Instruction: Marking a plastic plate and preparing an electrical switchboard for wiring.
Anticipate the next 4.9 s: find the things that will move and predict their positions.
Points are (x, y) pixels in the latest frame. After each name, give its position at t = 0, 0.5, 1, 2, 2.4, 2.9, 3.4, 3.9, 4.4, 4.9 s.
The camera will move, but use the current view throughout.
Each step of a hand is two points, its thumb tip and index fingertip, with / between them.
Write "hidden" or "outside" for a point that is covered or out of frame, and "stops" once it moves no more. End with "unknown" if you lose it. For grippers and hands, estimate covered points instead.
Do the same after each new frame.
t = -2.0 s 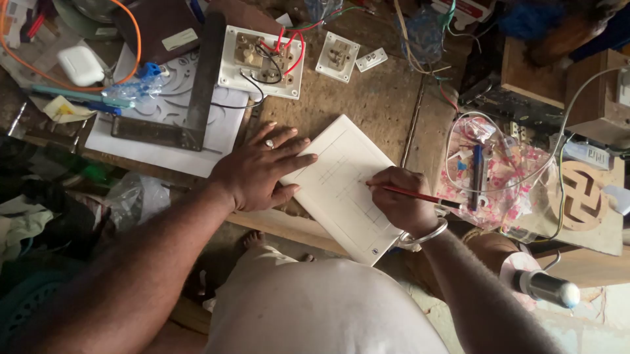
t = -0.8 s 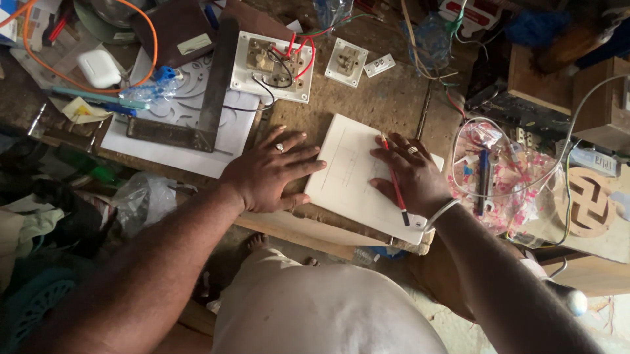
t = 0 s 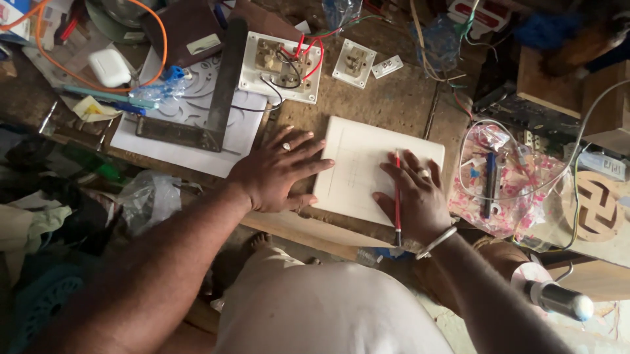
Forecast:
red pencil: (398, 198) (401, 183) (430, 206) (425, 203) (428, 204) (425, 200) (424, 197) (422, 198) stops
right hand: (377, 195)/(385, 165) (379, 186)/(380, 156) (410, 192)/(400, 184) (402, 197)/(400, 190) (402, 198)/(400, 192) (394, 194)/(394, 188) (390, 189)/(391, 185) (388, 190)/(389, 187) (391, 187)/(389, 184) (392, 186)/(392, 181)

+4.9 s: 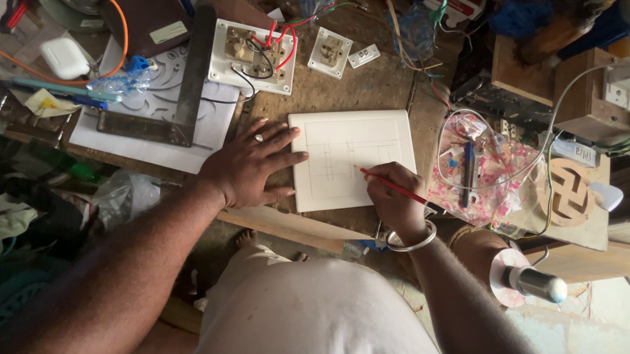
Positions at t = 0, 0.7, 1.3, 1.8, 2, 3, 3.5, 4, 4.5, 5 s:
red pencil: (400, 189) (400, 189) (399, 187) (405, 182) (380, 186) stops
right hand: (373, 178)/(373, 172) (375, 179)/(372, 176) (373, 178)/(370, 174) (371, 174)/(370, 169) (351, 178)/(348, 173) stops

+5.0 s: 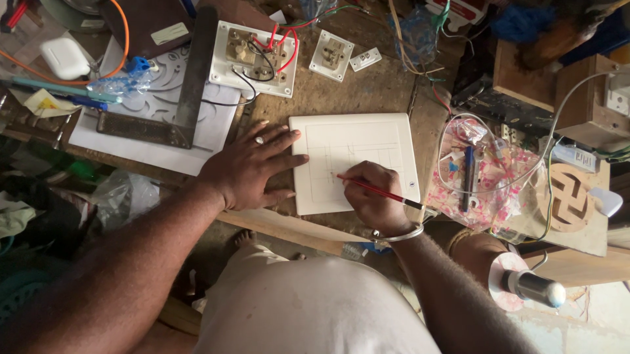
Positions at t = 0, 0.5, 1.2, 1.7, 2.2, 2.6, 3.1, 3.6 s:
red pencil: (377, 191) (380, 191) (447, 177) (434, 191) (415, 233) (424, 248) (457, 253) (530, 270)
white plastic plate with pencil markings: (353, 163) (353, 163) (353, 163) (351, 165) (353, 167) (360, 179) (379, 188) (438, 194)
left hand: (291, 195)/(306, 156) (293, 195)/(306, 156) (290, 194)/(305, 155) (293, 192)/(304, 154) (293, 200)/(307, 155) (291, 210)/(310, 168) (295, 211)/(317, 164) (297, 197)/(313, 161)
right hand: (348, 181)/(346, 177) (352, 184)/(350, 181) (419, 162)/(415, 157) (412, 175)/(407, 165) (398, 214)/(415, 192) (405, 225)/(425, 209) (433, 225)/(430, 221) (512, 236)/(504, 230)

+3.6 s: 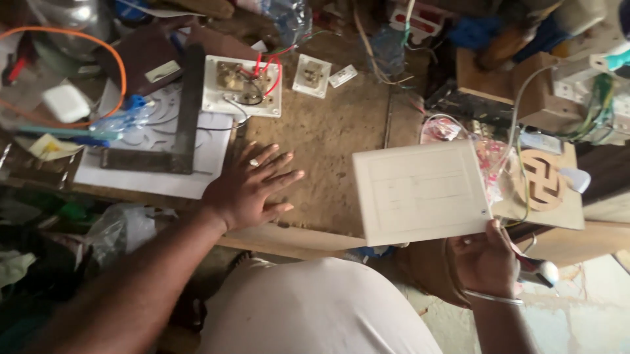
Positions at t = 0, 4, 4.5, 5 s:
red pencil: (514, 251) (514, 325) outside outside
white plastic plate with pencil markings: (422, 192) (548, 189) stops
right hand: (493, 222)/(485, 217) (505, 298)/(506, 296) (463, 340)/(470, 339) (457, 331)/(462, 327)

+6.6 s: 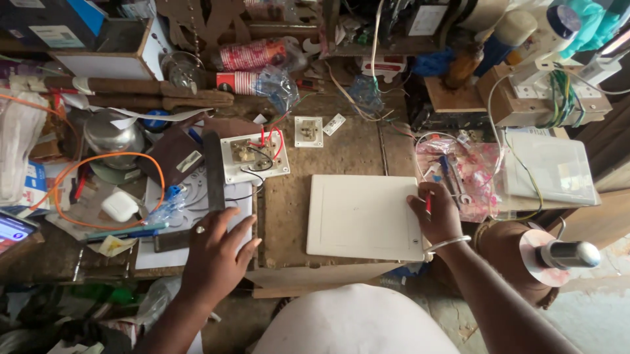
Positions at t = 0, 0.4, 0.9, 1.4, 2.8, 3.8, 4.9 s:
red pencil: (429, 205) (402, 219) (408, 240) (411, 238) (441, 269) (482, 258) (457, 237)
blank white plastic plate: (365, 216) (356, 207) (350, 207) stops
switchboard with red and black wires: (255, 156) (255, 156) (254, 150) (261, 151) (349, 257) (353, 271) (352, 278)
left hand: (257, 243)/(252, 217) (240, 193)/(227, 161) (247, 181)/(242, 123) (252, 182)/(255, 123) (329, 261)/(330, 201) (360, 244)/(366, 248) (362, 250)/(358, 243)
right hand: (412, 199)/(420, 189) (398, 213)/(411, 191) (390, 252)/(404, 214) (387, 254)/(404, 215) (398, 256)/(378, 252) (447, 261)/(430, 250) (416, 248)/(423, 240)

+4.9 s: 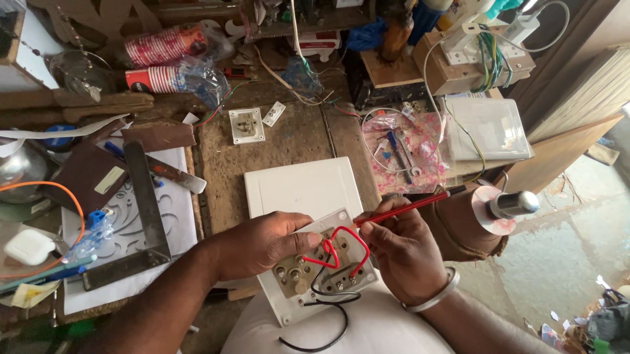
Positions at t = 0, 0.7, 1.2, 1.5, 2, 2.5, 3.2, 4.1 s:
red pencil: (408, 206) (399, 199) (401, 201) (406, 204) (412, 215) (412, 214) (412, 215) (399, 195)
left hand: (318, 239)/(317, 229) (315, 239)/(320, 243) (317, 239)/(322, 238) (318, 241)/(324, 240) (315, 239)/(319, 232) (313, 237)/(314, 229) stops
right hand: (372, 225)/(378, 215) (359, 213)/(367, 203) (363, 212)/(373, 203) (365, 215)/(375, 204) (374, 231)/(381, 219) (374, 233)/(379, 222) (374, 233)/(380, 222) (356, 208)/(365, 198)

